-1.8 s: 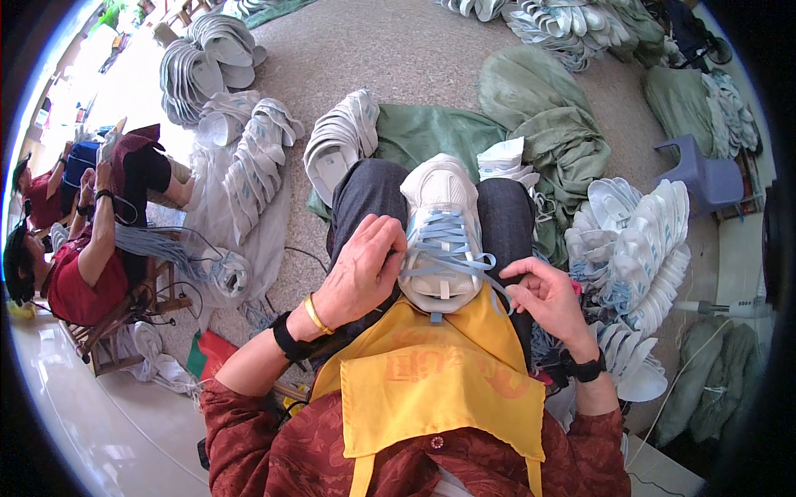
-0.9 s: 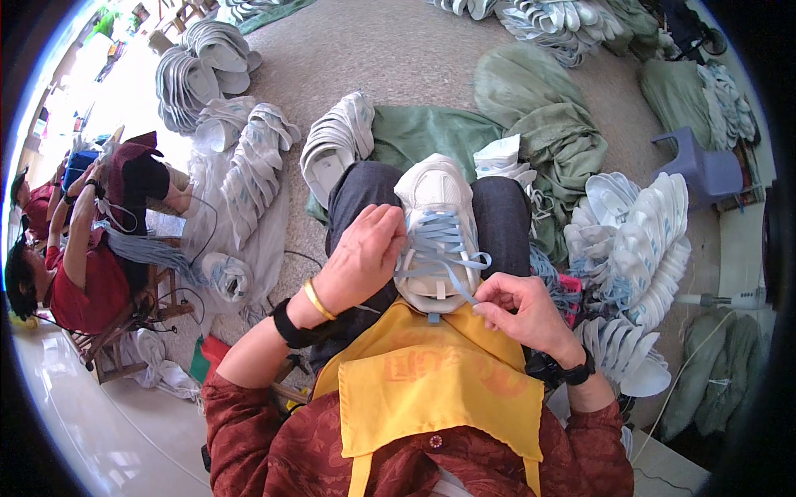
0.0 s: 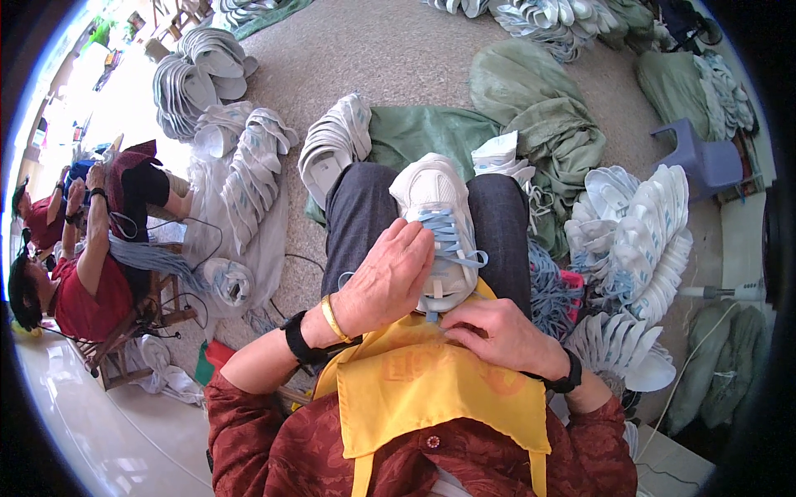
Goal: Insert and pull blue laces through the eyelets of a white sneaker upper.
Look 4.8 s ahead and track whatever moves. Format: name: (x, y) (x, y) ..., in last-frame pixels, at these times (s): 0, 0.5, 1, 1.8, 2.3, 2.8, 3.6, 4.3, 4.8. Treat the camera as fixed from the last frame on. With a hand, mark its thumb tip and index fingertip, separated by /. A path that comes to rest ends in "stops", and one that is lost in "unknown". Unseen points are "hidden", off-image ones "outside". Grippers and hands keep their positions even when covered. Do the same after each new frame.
blue shoelace: (446, 242) (435, 248) (433, 249) (432, 243) (432, 244) (434, 244) (435, 243) (434, 233) (431, 233)
left hand: (423, 267)/(424, 258) (397, 289)/(382, 276) (335, 295)/(319, 286) (331, 281)/(320, 280) (327, 286)/(316, 276) (322, 274)/(311, 271) (288, 280)/(282, 277) (383, 276)/(376, 280) (381, 268)/(376, 268)
right hand: (451, 336)/(449, 325) (475, 272)/(479, 254) (473, 271)/(479, 253) (478, 250)/(478, 243) (476, 310)/(486, 300) (510, 281)/(514, 274) (558, 275)/(561, 279) (480, 254)/(480, 259) (470, 257)/(474, 252)

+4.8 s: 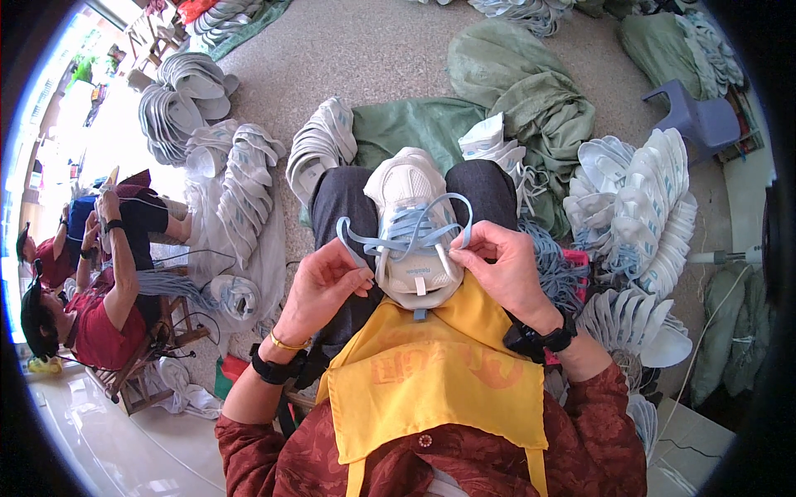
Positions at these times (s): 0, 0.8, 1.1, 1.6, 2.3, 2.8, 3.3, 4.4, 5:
white sneaker upper with blue stripes: (413, 229) (417, 230) (413, 231) (413, 232) (409, 229) (409, 224) (410, 230) (402, 231) (363, 215)
blue shoelace: (412, 230) (417, 230) (412, 231) (411, 230) (410, 233) (411, 228) (412, 231) (395, 215) (328, 211)
left hand: (366, 270)/(361, 272) (384, 263)/(380, 257) (385, 264)/(378, 257) (386, 258)/(375, 258) (386, 273)/(374, 264) (384, 266)/(376, 263) (383, 268)/(376, 261) (417, 323)/(407, 299) (357, 285)/(334, 273)
right hand: (455, 250)/(458, 244) (464, 251)/(473, 245) (454, 265)/(460, 252) (458, 264)/(457, 254) (408, 310)/(413, 303) (397, 269)/(402, 263) (432, 292)/(439, 291) (444, 238)/(455, 237) (444, 291)/(440, 276)

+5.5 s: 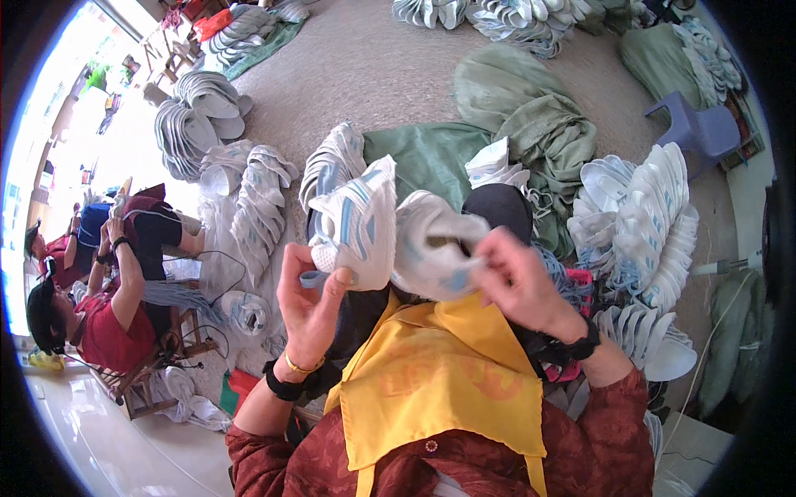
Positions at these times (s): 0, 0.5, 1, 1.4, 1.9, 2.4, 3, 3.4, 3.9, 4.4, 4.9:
white sneaker upper with blue stripes: (357, 226) (330, 186) (361, 188) (399, 213) (416, 237) (412, 234) hidden hidden hidden hidden hidden
blue shoelace: (322, 221) (277, 185) (330, 186) (368, 188) (399, 220) (405, 222) hidden hidden hidden hidden hidden
white sneaker upper with blue stripes: (438, 246) (561, 231) (607, 164) (638, 167) (588, 147) (473, 216) (418, 236) (421, 242) stops
left hand: (348, 269)/(328, 263) (276, 227)/(278, 198) (336, 230)/(319, 222) (393, 253)/(371, 244) (418, 305)/(416, 291) (421, 301)/(432, 289) (396, 265)/(390, 246) (385, 281)/(383, 269) (380, 293)/(373, 281) stops
right hand: (473, 274)/(480, 263) (625, 199)/(610, 183) (620, 203)/(602, 193) (613, 216)/(608, 212) (637, 211)/(616, 202) (511, 260)/(517, 236) (440, 310)/(441, 285) (451, 289)/(459, 260) (489, 284)/(487, 269) (534, 275)/(535, 270) (541, 257)/(541, 264)

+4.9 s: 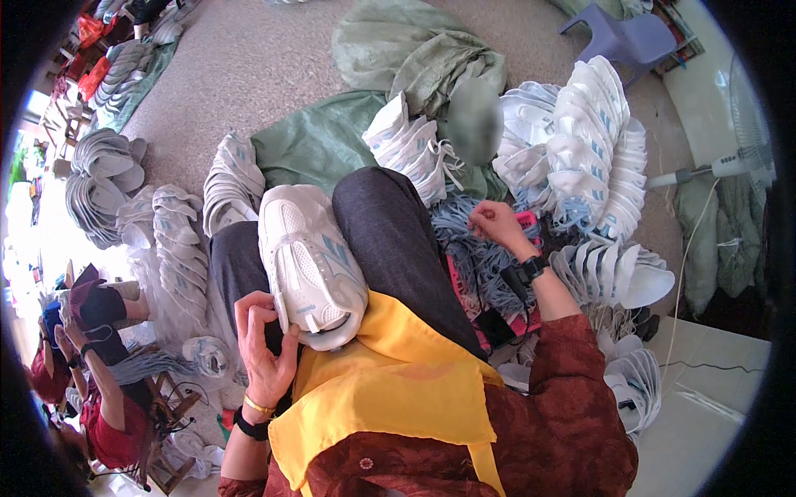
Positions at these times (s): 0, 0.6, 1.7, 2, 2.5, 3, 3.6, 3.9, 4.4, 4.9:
white sneaker upper with blue stripes: (312, 263) (306, 270) (285, 288) (285, 288) (285, 288) (285, 288) (285, 288) (285, 288) (285, 288) (293, 282)
blue shoelace: (474, 229) (429, 182) (375, 231) (377, 228) (343, 287) (330, 322) (361, 290) (374, 270) (349, 253) (346, 249)
left hand: (292, 329)/(274, 320) (276, 312)/(263, 305) (198, 320)/(205, 339) (190, 318)/(199, 338) (292, 326)/(291, 327) (324, 329)/(316, 329) (308, 310)/(292, 306) (313, 320)/(297, 314) (308, 298)/(288, 300) (305, 275)/(281, 276)
right hand: (470, 214)/(473, 221) (416, 150)/(415, 156) (544, 158)/(542, 164) (560, 155)/(562, 155) (376, 233)/(367, 218) (333, 317)/(328, 310) (348, 300)/(346, 292) (352, 310)/(351, 305) (327, 257)/(335, 253) (324, 249)/(335, 249)

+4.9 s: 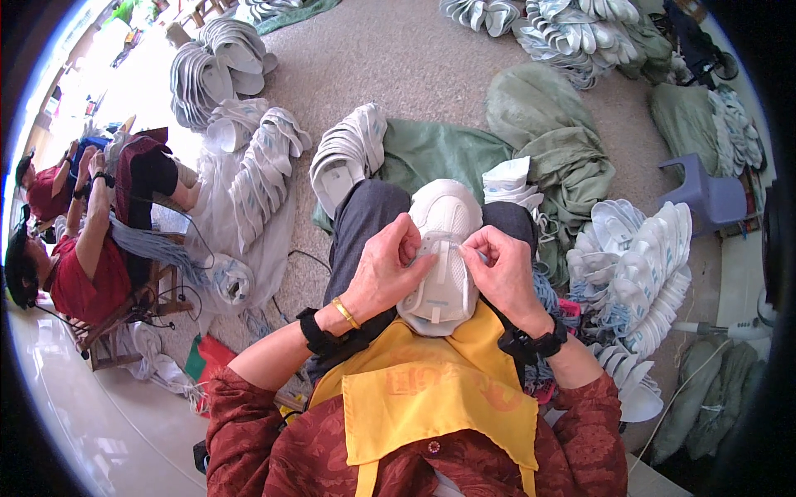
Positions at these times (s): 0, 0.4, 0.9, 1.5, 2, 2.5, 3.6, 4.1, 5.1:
blue shoelace: (479, 255) (468, 251) (468, 253) (460, 249) (422, 245) (423, 243) (433, 243) (449, 253) (446, 269)
left hand: (432, 257)/(412, 247) (432, 257)/(412, 247) (430, 252)/(419, 243) (428, 239)/(424, 234) (365, 249)/(356, 241) (354, 237)/(352, 230) (134, 214)/(132, 214) (61, 225)/(54, 218) (41, 247)/(36, 244)
right hand: (462, 245)/(468, 250) (454, 246)/(458, 250) (457, 249)/(462, 246) (458, 251)/(463, 244) (480, 249)/(479, 240) (481, 260)/(480, 251) (642, 251)/(638, 237) (711, 256)/(711, 243) (721, 267)/(721, 258)

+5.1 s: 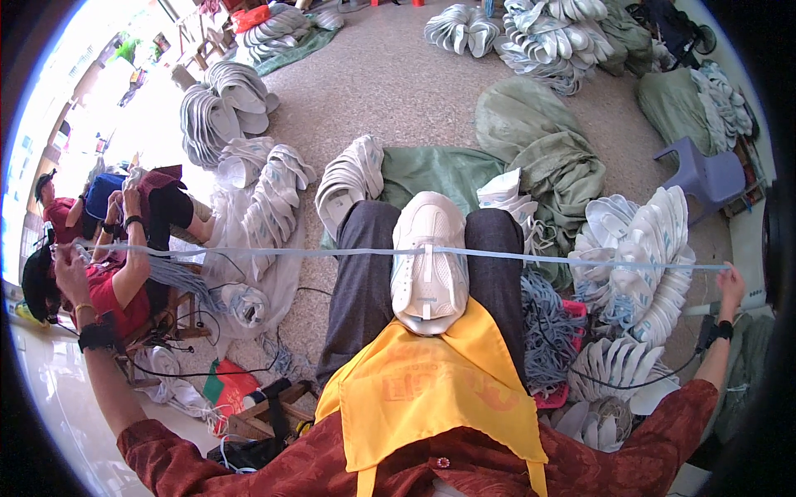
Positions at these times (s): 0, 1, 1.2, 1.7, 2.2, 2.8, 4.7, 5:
blue shoelace: (425, 250) (437, 250) (439, 250) (440, 250) (438, 250) (441, 250) stops
left hand: (72, 239)/(67, 236) (395, 287)/(391, 287) (397, 264)/(391, 261) (402, 257)/(396, 254) (414, 247)/(408, 245) (416, 241)/(414, 236) (445, 258)/(429, 236) (446, 256)/(431, 231)
right hand: (729, 262)/(729, 253) (485, 277)/(480, 269) (476, 249)/(473, 233) (468, 242)/(465, 226) (463, 245)/(461, 234) (463, 245)/(466, 237) (463, 267)/(461, 253) (470, 259)/(462, 245)

